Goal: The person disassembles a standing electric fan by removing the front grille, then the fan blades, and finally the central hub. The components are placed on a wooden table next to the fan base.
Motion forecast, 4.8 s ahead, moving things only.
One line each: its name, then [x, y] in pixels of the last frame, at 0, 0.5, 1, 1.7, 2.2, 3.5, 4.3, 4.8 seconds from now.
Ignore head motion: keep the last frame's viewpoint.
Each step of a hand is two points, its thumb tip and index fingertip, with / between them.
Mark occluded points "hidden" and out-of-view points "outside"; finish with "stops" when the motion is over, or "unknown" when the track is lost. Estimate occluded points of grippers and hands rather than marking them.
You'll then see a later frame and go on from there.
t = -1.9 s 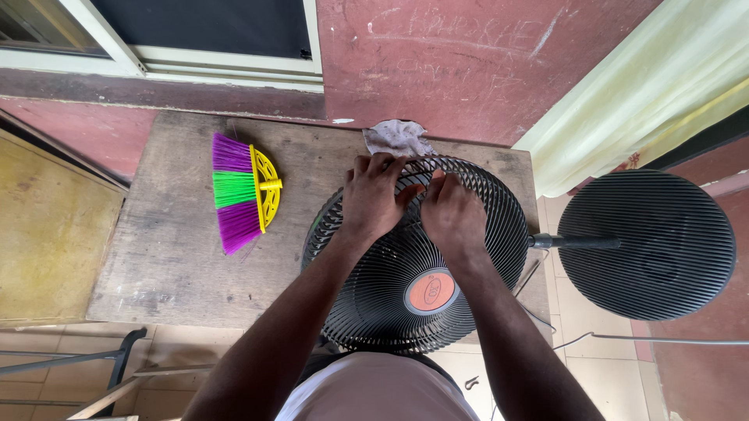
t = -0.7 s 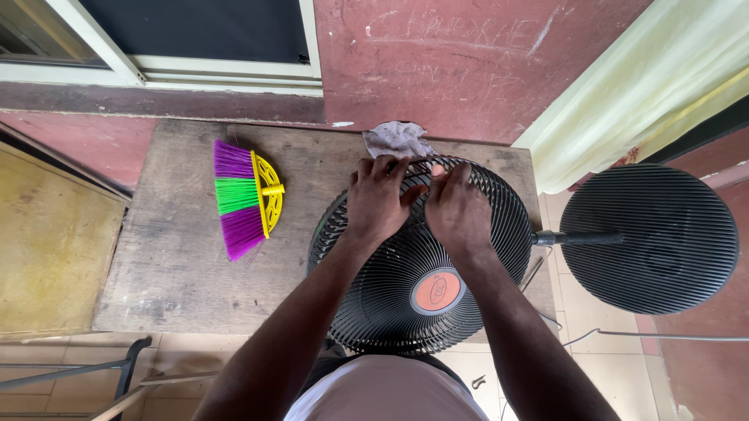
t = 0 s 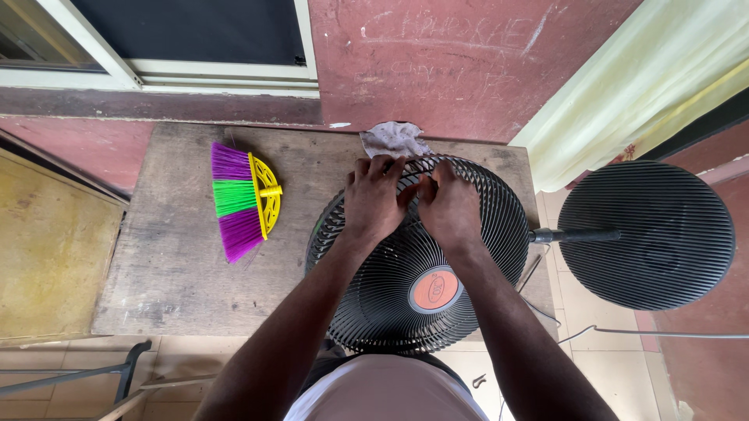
left hand: [415, 189]/[400, 158] [419, 188]/[402, 158] [410, 173]/[404, 160] [399, 167]/[411, 159] [398, 170]/[412, 158] [406, 163]/[411, 158] stops
right hand: [422, 178]/[435, 186] [430, 173]/[438, 181] [436, 173]/[444, 173] [438, 180]/[440, 172] [439, 173]/[437, 166] [425, 178]/[438, 170] [434, 184]/[434, 179] [434, 198]/[432, 175]

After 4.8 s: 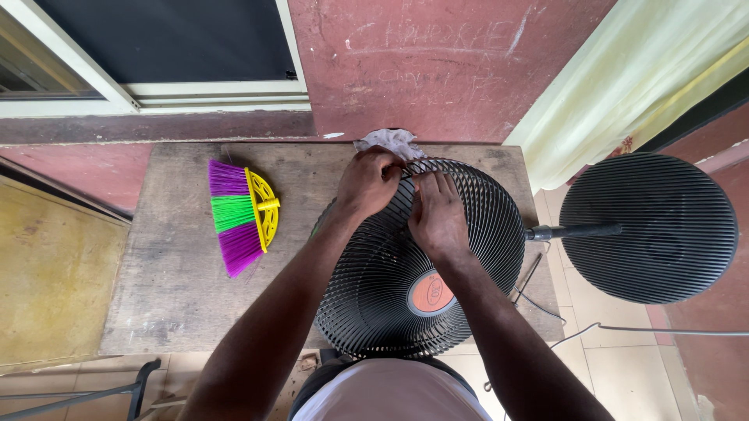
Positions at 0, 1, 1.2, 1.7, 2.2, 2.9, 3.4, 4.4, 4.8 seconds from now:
black front fan grille with orange badge: [420, 265] [417, 266] [417, 262] [417, 262] [417, 262] [417, 262] [417, 262] [403, 230] [397, 210]
black standing fan body with rear grille: [451, 248] [450, 246] [451, 241] [451, 241] [451, 241] [451, 241] [451, 241] [435, 226] [429, 219]
small thin screwdriver: [410, 175] [361, 197] [337, 214] [250, 295] [254, 315] [262, 307] [208, 259] [527, 239] [509, 245]
left hand: [395, 168]/[401, 166] [334, 194]/[333, 189] [288, 213]/[285, 210] [224, 311]/[226, 307] [236, 322]/[238, 322] [241, 326]/[242, 325] [251, 281]/[259, 270] [343, 190]/[303, 169] [335, 161]/[309, 142]
right hand: [422, 199]/[419, 176] [369, 204]/[366, 192] [335, 216]/[335, 206] [250, 297]/[246, 294] [254, 313]/[252, 310] [266, 310]/[262, 303] [225, 256]/[212, 259] [555, 239]/[525, 236] [523, 243]/[499, 242]

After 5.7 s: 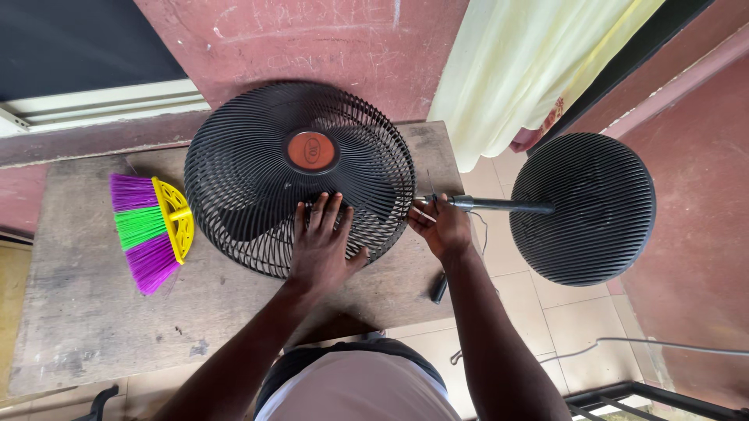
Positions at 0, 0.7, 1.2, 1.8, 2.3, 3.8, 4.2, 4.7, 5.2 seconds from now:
black front fan grille with orange badge: [304, 170] [306, 173] [307, 169] [314, 155] [311, 151] [323, 143] [320, 143] [312, 136] [319, 137]
small thin screwdriver: [426, 215] [426, 216] [415, 229] [402, 237] [402, 222] [310, 206] [310, 199] [355, 148] [378, 174]
left hand: [364, 251]/[345, 207] [360, 251]/[335, 208] [359, 242]/[335, 202] [331, 256]/[335, 227] [332, 234]/[333, 204] [303, 222]/[259, 194] [304, 219]/[265, 195] [297, 202]/[275, 174] [294, 208]/[281, 180]
right hand: [444, 196]/[432, 207] [433, 212]/[422, 216] [422, 230]/[412, 234] [404, 239]/[394, 240] [412, 221]/[395, 216] [299, 207]/[315, 212] [303, 190]/[300, 207] [358, 159]/[356, 154] [343, 188]/[369, 147]

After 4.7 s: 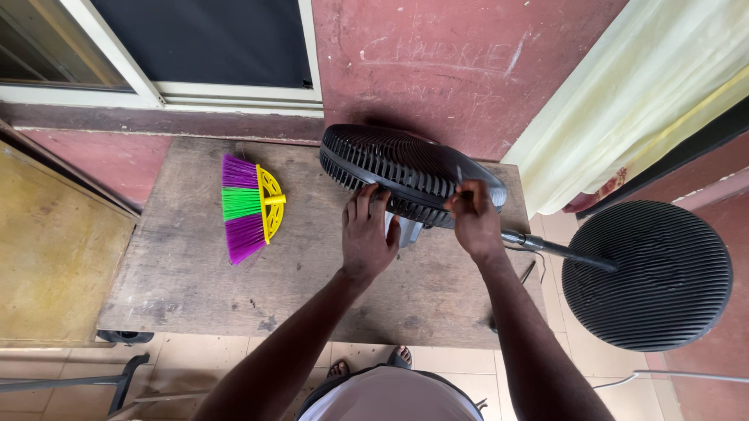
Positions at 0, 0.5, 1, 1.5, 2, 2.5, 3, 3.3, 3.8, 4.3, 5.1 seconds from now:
black front fan grille with orange badge: [415, 164] [424, 165] [425, 167] [417, 191] [415, 207] [410, 224] [413, 226] [420, 228] [411, 234] [405, 232] [392, 210]
black standing fan body with rear grille: [431, 213] [439, 212] [440, 212] [447, 230] [443, 237] [439, 245] [439, 246] [442, 248] [434, 249] [431, 245] [420, 226]
grey three-blade fan propeller: hidden hidden hidden hidden [401, 229] [402, 241] [401, 242] [404, 242] [399, 245] [398, 238] [391, 215]
small thin screwdriver: [460, 184] [477, 212] hidden hidden hidden hidden hidden hidden hidden hidden hidden
left hand: [394, 220]/[382, 191] [392, 225]/[389, 198] [396, 219]/[382, 193] [382, 264]/[370, 246] [334, 192]/[301, 193] [329, 215]/[301, 227] [331, 200]/[310, 214] [332, 203]/[326, 207] [333, 206]/[301, 225] [321, 190]/[280, 207] [325, 143]/[290, 159]
right hand: [462, 195]/[459, 189] [442, 217]/[471, 185] [441, 206]/[469, 178] [497, 204]/[517, 214] [490, 229]/[491, 242] [496, 240]/[493, 246] [502, 240]/[497, 246] [509, 243]/[504, 249] [498, 235]/[492, 246] [496, 236]/[497, 250] [481, 232]/[478, 243]

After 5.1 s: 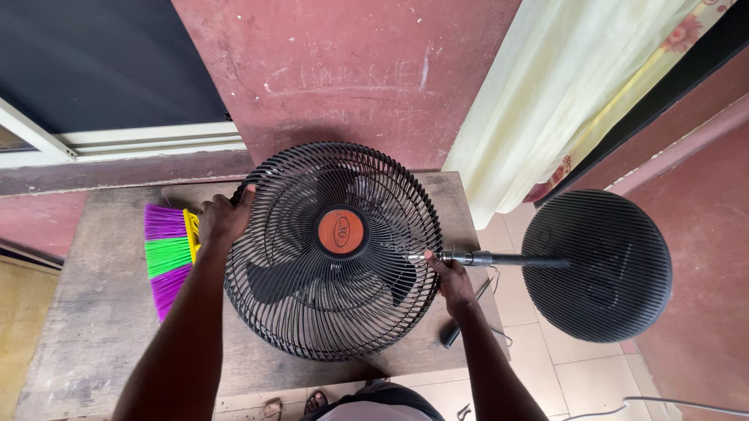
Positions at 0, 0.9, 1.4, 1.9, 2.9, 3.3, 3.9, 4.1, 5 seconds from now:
black front fan grille with orange badge: [336, 243] [352, 249] [305, 265] [269, 249] [73, 253] outside [111, 286] [92, 288] outside
black standing fan body with rear grille: [369, 254] [373, 254] [344, 263] [285, 265] stops
grey three-blade fan propeller: [332, 250] [342, 253] [308, 263] [277, 262] stops
small thin screwdriver: hidden hidden hidden hidden [189, 224] hidden hidden hidden [100, 356]
left hand: [254, 185]/[223, 205] [258, 210]/[232, 233] [193, 240]/[189, 270] [118, 257]/[134, 275] outside outside outside outside outside
right hand: [427, 253]/[429, 262] [444, 235]/[426, 239] [406, 242]/[398, 238] [361, 211]/[355, 205] [156, 261]/[169, 238] outside/[1, 348] [149, 377]/[132, 353] [148, 393]/[115, 354] [91, 369]/[111, 373]

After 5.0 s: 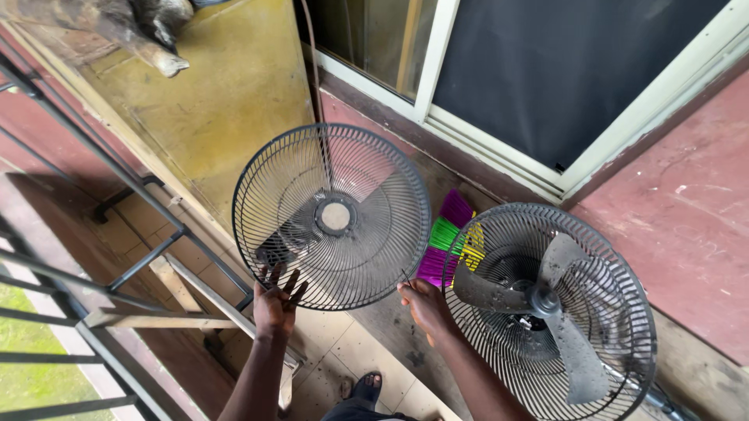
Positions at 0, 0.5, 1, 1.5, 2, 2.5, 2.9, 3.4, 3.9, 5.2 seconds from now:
black front fan grille with orange badge: [334, 216] [356, 249] [363, 250] stops
grey three-blade fan propeller: [544, 303] [544, 303] [544, 303] [544, 303] [544, 303] [544, 303] [544, 303] [529, 306] [525, 309] [523, 307]
small thin screwdriver: [407, 282] [397, 287] [446, 263] [632, 363] outside [710, 396] [608, 390] [585, 388] hidden hidden
left hand: [283, 295]/[268, 264] [299, 296]/[296, 279] [345, 243]/[324, 231] [473, 284]/[473, 280] [533, 324]/[520, 338] [516, 337]/[505, 332] [528, 350]/[516, 351] [517, 351]/[510, 343] [532, 366]/[516, 320] [507, 369]/[501, 313]
right hand: [398, 286]/[403, 298] [394, 287]/[385, 281] [443, 269]/[438, 261] [629, 369]/[631, 357] outside [713, 407]/[705, 397] [604, 392]/[599, 384] [588, 390]/[580, 383] [577, 319]/[572, 342] [529, 308]/[549, 316]

